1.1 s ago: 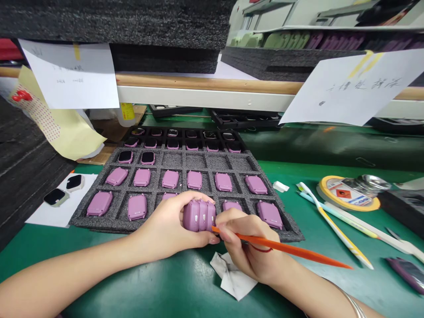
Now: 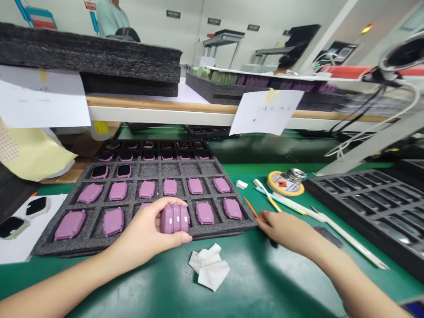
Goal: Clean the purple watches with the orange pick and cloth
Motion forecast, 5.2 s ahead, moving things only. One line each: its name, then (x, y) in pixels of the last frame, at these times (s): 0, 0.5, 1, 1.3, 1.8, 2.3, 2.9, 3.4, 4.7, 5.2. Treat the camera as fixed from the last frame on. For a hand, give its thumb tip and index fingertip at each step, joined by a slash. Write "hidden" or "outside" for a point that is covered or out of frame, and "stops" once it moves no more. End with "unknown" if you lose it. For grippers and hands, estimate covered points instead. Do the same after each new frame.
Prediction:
small white wipe: (242, 184) (239, 176) (184, 221) (183, 222) (186, 219) (196, 236) (197, 240) (204, 235) (281, 223) (281, 223)
crumpled white cloth: (209, 266) (209, 266) (209, 266) (209, 266) (209, 266) (209, 266) (209, 266) (209, 266) (190, 205) (188, 223)
right hand: (253, 212)/(269, 225) (234, 175)/(236, 177) (194, 222)/(188, 228) (194, 223)/(186, 231) (195, 217)/(192, 225) (189, 229)/(196, 239) (192, 231)/(198, 241) (199, 228)/(207, 239) (194, 198)/(189, 204) (190, 232)/(182, 238)

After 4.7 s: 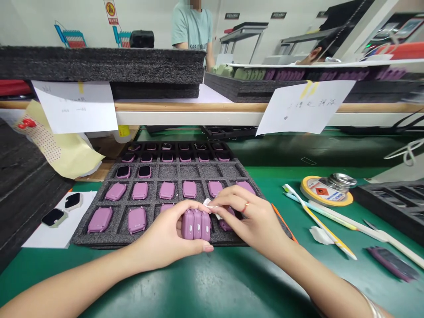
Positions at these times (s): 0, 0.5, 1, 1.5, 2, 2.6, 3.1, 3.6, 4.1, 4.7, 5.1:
crumpled white cloth: (213, 208) (213, 227) (211, 208) (240, 290) stops
purple smartwatch body: (206, 225) (207, 222) (207, 225) (205, 220) (217, 231) (222, 238) (215, 246) (216, 249) (214, 246) (212, 244) (218, 235)
purple smartwatch body: (197, 224) (199, 223) (199, 223) (196, 218) (203, 228) (208, 234) (201, 242) (203, 251) (201, 247) (199, 245) (205, 234)
purple smartwatch body: (188, 224) (189, 223) (189, 223) (186, 218) (190, 225) (194, 229) (187, 239) (190, 255) (188, 249) (185, 246) (192, 235)
left hand: (215, 248)/(208, 213) (212, 246)/(210, 213) (215, 250)/(207, 214) (215, 249)/(200, 197) (198, 224)/(210, 215) (220, 244)/(219, 220) (229, 281)/(219, 237) (220, 266)/(223, 225) (216, 262)/(223, 228) (212, 253)/(226, 226) (216, 270)/(211, 188)
right hand: (217, 201)/(212, 206) (215, 237)/(206, 241) (219, 209)/(213, 215) (224, 241)/(212, 209) (185, 236)/(191, 168) (186, 244)/(204, 173) (184, 260)/(197, 186) (258, 231)/(223, 164) (231, 196)/(203, 169) (223, 197)/(185, 187) (180, 263)/(200, 165)

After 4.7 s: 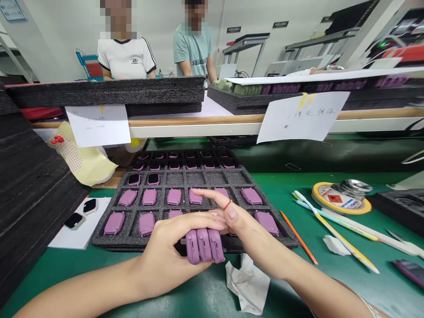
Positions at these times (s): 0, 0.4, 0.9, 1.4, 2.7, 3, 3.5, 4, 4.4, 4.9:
purple smartwatch body: (216, 246) (221, 237) (220, 238) (213, 233) (194, 231) stops
purple smartwatch body: (204, 246) (210, 236) (209, 236) (202, 233) (180, 233) stops
purple smartwatch body: (192, 246) (197, 236) (196, 235) (191, 235) (172, 235) stops
left hand: (217, 255)/(227, 228) (222, 271)/(214, 195) (232, 276)/(223, 240) (221, 253)/(220, 218) (184, 199)/(209, 225) (184, 199)/(208, 223) (184, 200)/(206, 222) stops
right hand: (222, 201)/(191, 194) (188, 261)/(203, 174) (193, 250)/(209, 177) (205, 280)/(210, 182) (192, 258)/(192, 207) (194, 257)/(191, 208) (192, 253)/(190, 208) (226, 241)/(212, 225) (241, 259)/(202, 250) (189, 252)/(188, 229)

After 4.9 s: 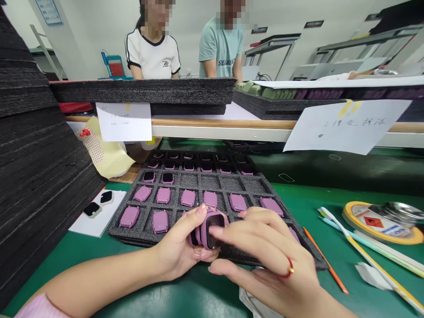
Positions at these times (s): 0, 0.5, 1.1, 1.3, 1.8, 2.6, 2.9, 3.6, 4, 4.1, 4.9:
purple smartwatch body: (215, 231) (217, 227) (245, 181) (255, 179) (256, 184) stops
purple smartwatch body: (201, 232) (200, 232) (204, 225) (203, 225) (213, 230) (214, 233) (214, 232) (217, 234) (215, 233) (214, 231) (214, 229)
purple smartwatch body: (193, 235) (192, 232) (194, 224) (196, 231) (197, 233) (196, 239) (196, 238) (198, 239) (197, 240) (196, 239) (196, 235)
left hand: (208, 202)/(224, 226) (208, 202)/(217, 225) (219, 207)/(214, 217) (211, 205)/(216, 221) (208, 197)/(223, 228) (204, 198)/(232, 227) (205, 199)/(233, 228) (214, 203)/(228, 229) (212, 202)/(228, 227) (212, 200)/(224, 229) (208, 196)/(224, 223)
right hand: (209, 255)/(211, 231) (215, 242)/(217, 207) (242, 190)/(242, 176) (255, 180)/(253, 172) (211, 251)/(221, 239) (210, 251)/(213, 212) (210, 250)/(212, 211) (254, 252)/(232, 247) (234, 256)/(214, 254) (224, 253)/(212, 249) (211, 241)/(213, 211)

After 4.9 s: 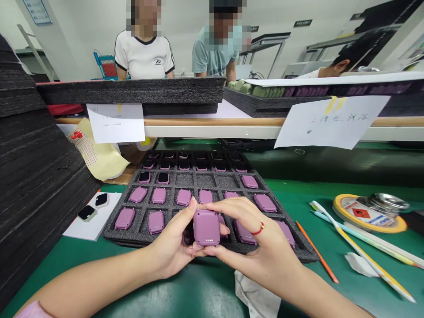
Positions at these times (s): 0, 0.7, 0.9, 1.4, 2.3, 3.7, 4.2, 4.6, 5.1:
purple smartwatch body: (207, 228) (207, 228) (206, 228) (218, 212) (230, 181) stops
purple smartwatch body: (189, 235) (190, 234) (189, 235) (195, 232) (213, 221) (212, 212) stops
left hand: (201, 195)/(217, 222) (201, 196)/(218, 224) (201, 196)/(219, 221) (208, 201)/(212, 218) (212, 194)/(223, 222) (204, 190)/(223, 210) (205, 192)/(225, 206) (205, 192)/(221, 213) (203, 192)/(223, 207)
right hand: (205, 240)/(205, 209) (207, 238)/(203, 203) (206, 240)/(202, 206) (219, 216)/(215, 194) (222, 209)/(222, 209) unknown

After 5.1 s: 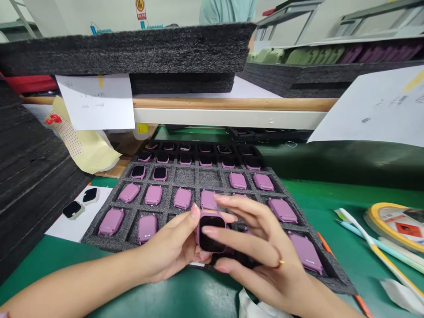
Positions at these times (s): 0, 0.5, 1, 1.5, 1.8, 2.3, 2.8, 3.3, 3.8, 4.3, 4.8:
purple smartwatch body: (212, 233) (211, 232) (210, 231) (211, 237) (211, 236) (217, 170) hidden hidden hidden (199, 178) (199, 178)
purple smartwatch body: (160, 173) (160, 173) (160, 173) (160, 173) (160, 173) (160, 173) (159, 175) (142, 169) (145, 152) (160, 139) (168, 152)
purple smartwatch body: (138, 171) (138, 171) (138, 171) (138, 171) (138, 171) (138, 171) (138, 171) (138, 173) (142, 155) (159, 142) (164, 155)
purple smartwatch body: (145, 156) (145, 156) (145, 156) (145, 156) (145, 156) (145, 156) (145, 156) (149, 153) (154, 150) (158, 147) (161, 157)
left hand: (204, 202)/(230, 220) (203, 201)/(233, 220) (207, 205)/(225, 225) (206, 202)/(223, 228) (208, 203)/(223, 227) (245, 262)/(224, 262) (245, 281)/(227, 270) (241, 285)/(240, 284) (230, 293)/(222, 282) (236, 287)/(234, 288) (241, 283)/(239, 281)
right hand: (219, 249)/(211, 223) (245, 222)/(241, 225) (219, 258)/(209, 249) (204, 253)/(209, 215) (204, 251)/(207, 211) (212, 180)/(211, 166) (159, 178)/(158, 170) (132, 176)/(133, 169) (135, 161)/(138, 156) (151, 150)/(153, 147) (157, 156)/(159, 151)

